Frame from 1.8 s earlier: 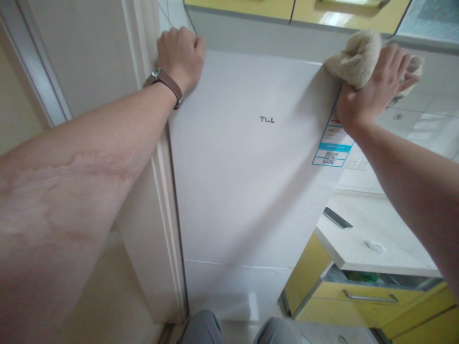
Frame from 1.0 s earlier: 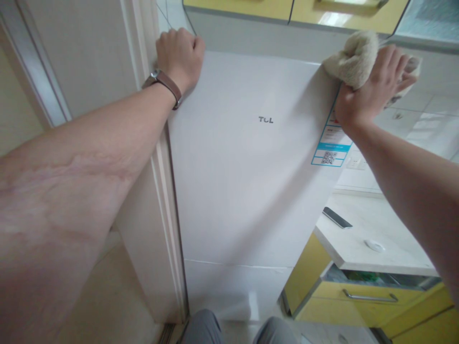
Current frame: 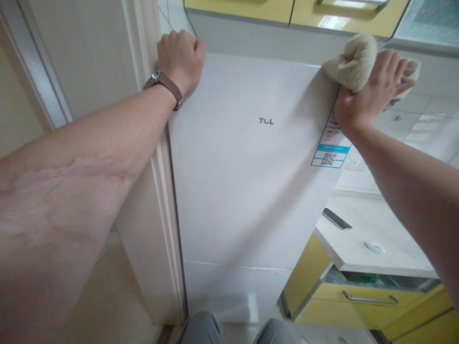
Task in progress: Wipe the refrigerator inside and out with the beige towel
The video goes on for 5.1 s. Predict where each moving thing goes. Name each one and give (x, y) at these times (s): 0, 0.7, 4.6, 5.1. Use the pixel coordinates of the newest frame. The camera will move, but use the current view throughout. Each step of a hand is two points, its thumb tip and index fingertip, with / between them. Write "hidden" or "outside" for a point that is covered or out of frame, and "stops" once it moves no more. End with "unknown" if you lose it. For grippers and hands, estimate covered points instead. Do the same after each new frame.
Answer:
beige patterned towel: (364, 65) (364, 64) hidden (304, 190)

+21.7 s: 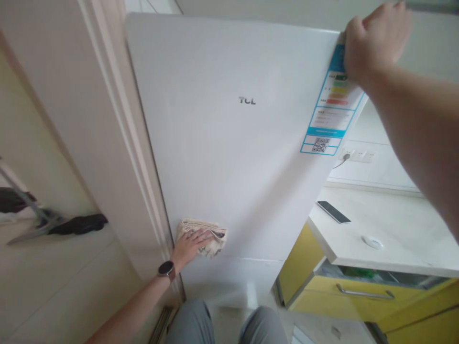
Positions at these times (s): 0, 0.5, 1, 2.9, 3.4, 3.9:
beige patterned towel: (205, 237) (179, 265) (159, 307) hidden (232, 326) (239, 291)
white upper refrigerator door: (237, 155) (237, 155) (237, 155) hidden hidden outside
left hand: (201, 249)/(213, 238) (173, 257)/(183, 251) (142, 298)/(165, 281) unknown

